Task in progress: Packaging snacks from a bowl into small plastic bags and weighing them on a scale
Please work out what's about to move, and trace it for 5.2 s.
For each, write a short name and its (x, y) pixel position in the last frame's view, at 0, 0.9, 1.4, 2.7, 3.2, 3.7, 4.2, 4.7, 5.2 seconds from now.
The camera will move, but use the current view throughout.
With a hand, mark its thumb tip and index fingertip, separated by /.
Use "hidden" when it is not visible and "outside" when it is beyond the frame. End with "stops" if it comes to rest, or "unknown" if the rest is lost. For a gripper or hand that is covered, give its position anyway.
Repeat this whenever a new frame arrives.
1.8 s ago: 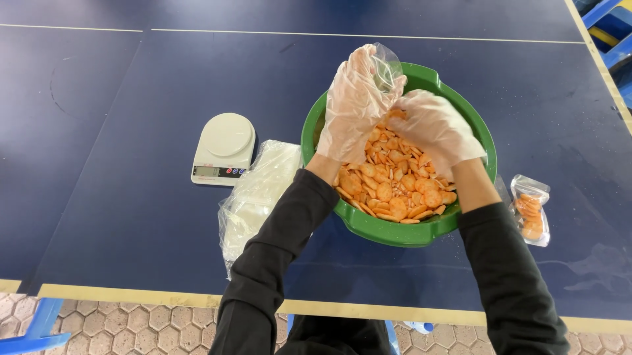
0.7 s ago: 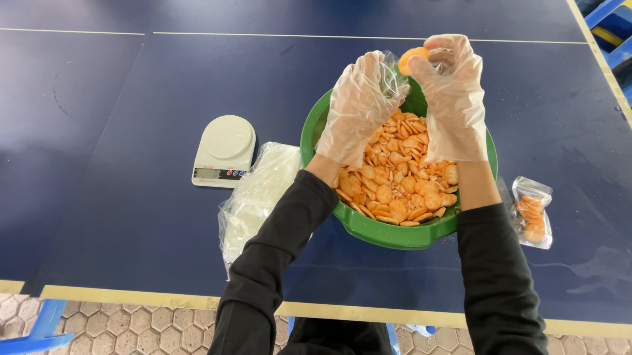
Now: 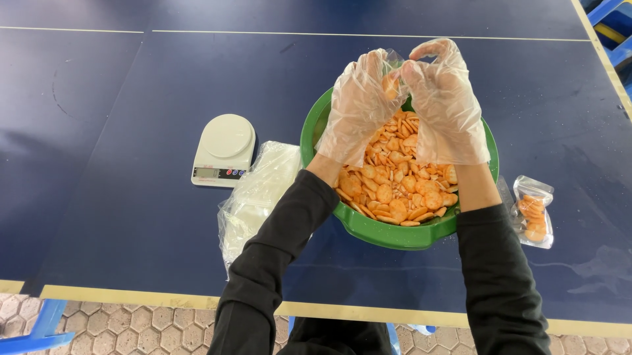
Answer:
small clear zip bag: (391, 81) (396, 88) (398, 91) (373, 70) (370, 109) (376, 113) (374, 122) (379, 133) (377, 130)
round orange cracker: hidden hidden hidden hidden hidden hidden (438, 52) (412, 85) hidden
left hand: (403, 80)/(383, 60) (407, 86)/(391, 68) (414, 87)/(394, 74) (405, 66)/(376, 56) (375, 77)/(410, 67) (400, 90)/(421, 70) (410, 95)/(419, 81) (408, 116)/(413, 86) (347, 154)/(349, 117)
right hand: (402, 65)/(408, 59) (410, 68)/(396, 59) (418, 66)/(406, 58) (394, 133)/(386, 132) (387, 135)/(366, 131) (366, 131)/(372, 128) (436, 56)/(440, 54) (422, 80)/(428, 76) (440, 69)/(421, 88)

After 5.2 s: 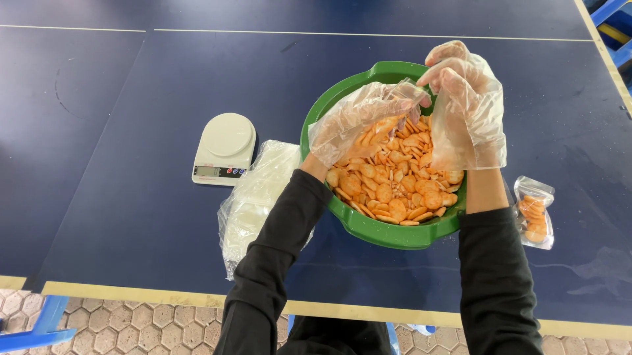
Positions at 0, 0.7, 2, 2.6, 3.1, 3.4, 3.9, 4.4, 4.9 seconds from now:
small clear zip bag: (378, 128) (376, 133) (379, 127) (376, 108) (377, 110) (375, 106) (374, 105) (379, 115) (378, 120)
round orange cracker: hidden hidden hidden hidden hidden hidden hidden (428, 56) (404, 88)
left hand: (348, 153)/(350, 115) (335, 183)/(331, 133) (393, 142)/(408, 86) (395, 73)/(414, 77) (398, 84)/(392, 87) (403, 77)/(398, 75) (390, 70)/(408, 79) (404, 79)/(409, 103) (401, 82)/(410, 101)
right hand: (441, 67)/(422, 86) (429, 73)/(404, 78) (471, 66)/(425, 73) (419, 106)/(410, 112) (406, 122)/(400, 108) (384, 114)/(377, 112) (375, 126)/(386, 125) (434, 54)/(445, 58) (418, 73)/(415, 82)

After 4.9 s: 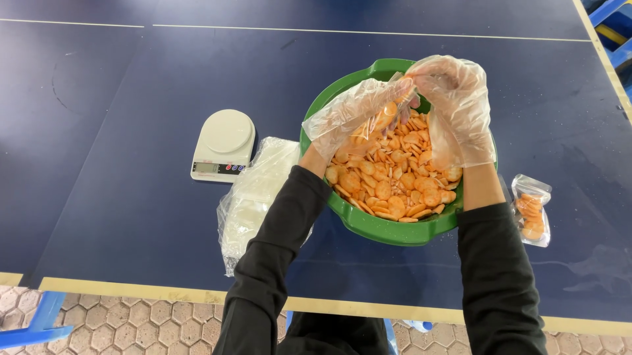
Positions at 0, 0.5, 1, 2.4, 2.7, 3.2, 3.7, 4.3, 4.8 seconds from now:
small clear zip bag: (378, 118) (378, 116) (381, 117) (377, 124) (389, 115) (381, 121) (372, 133) (374, 124) (367, 131)
left hand: (402, 81)/(410, 100) (405, 80)/(413, 97) (402, 70)/(419, 109) (330, 124)/(348, 134) (314, 141)/(335, 143) (306, 155)/(332, 144) (362, 108)/(397, 86) (379, 108)/(396, 76) (374, 105)/(392, 84)
right hand: (419, 72)/(416, 81) (401, 88)/(403, 88) (424, 72)/(410, 79) (392, 94)/(394, 97) (410, 77)/(408, 79) (406, 82)/(402, 88) (401, 86)/(387, 82) (393, 97)/(397, 94) (382, 105)/(390, 110)

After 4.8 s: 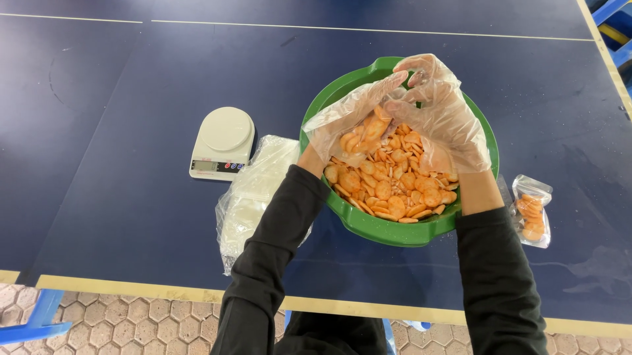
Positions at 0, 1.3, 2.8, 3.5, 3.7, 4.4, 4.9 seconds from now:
small clear zip bag: (367, 130) (383, 124) (228, 108) (215, 131) (215, 131) (215, 131) (223, 120)
left hand: (375, 104)/(394, 82) (386, 91)/(404, 87) (235, 115)/(216, 100) (209, 88)/(197, 89) (159, 67)/(161, 78) (147, 69)/(153, 81) (241, 115)/(234, 93)
right hand: (384, 103)/(391, 109) (404, 86)/(412, 100) (414, 75)/(408, 78) (414, 77)/(407, 81) stops

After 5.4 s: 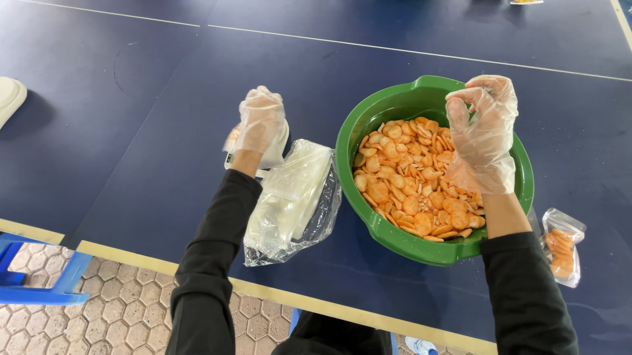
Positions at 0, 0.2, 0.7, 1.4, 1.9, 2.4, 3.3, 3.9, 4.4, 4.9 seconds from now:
small clear zip bag: (237, 136) (270, 129) (430, 97) (448, 108) (452, 111) (448, 114) (441, 109) (445, 108) (559, 65) outside
left hand: (266, 107)/(267, 108) (257, 92)/(250, 91) (404, 55)/(415, 58) (452, 75)/(450, 60) (455, 100)/(452, 76) (445, 106)/(444, 90) (444, 78)/(444, 82) (439, 74)/(440, 81) (443, 71)/(446, 78) (449, 99)/(442, 108)
right hand: (456, 99)/(451, 103) (457, 98)/(451, 101) (480, 88)/(478, 73) (461, 86)/(463, 91) (456, 83)/(463, 86) (445, 88)/(450, 90) (461, 89)/(461, 91) (473, 85)/(470, 92) outside/(616, 65) outside

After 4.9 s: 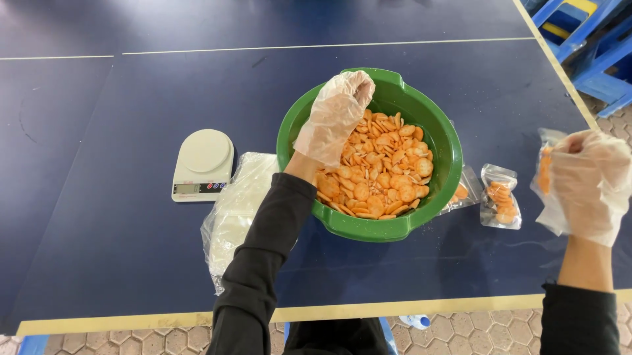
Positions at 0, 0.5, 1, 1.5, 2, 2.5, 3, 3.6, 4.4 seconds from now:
small clear zip bag: (548, 168) (479, 208) (467, 201) (466, 207) (468, 209) (467, 211) (466, 197) (464, 182) (460, 192)
left hand: (369, 86)/(365, 96) (373, 92)/(371, 99) (376, 94)/(374, 100) (372, 95)/(369, 105) (372, 96)/(370, 104) (372, 98)/(370, 104) (376, 102)/(371, 107) (377, 100)/(378, 105) (257, 231)/(246, 206)
right hand: (572, 144)/(564, 153) (490, 153)/(487, 154) (469, 154)/(468, 150) (479, 169)/(478, 165) (465, 170)/(460, 171) (492, 203)/(471, 192) (418, 220)/(439, 204) (437, 219)/(448, 183) (450, 227)/(445, 228)

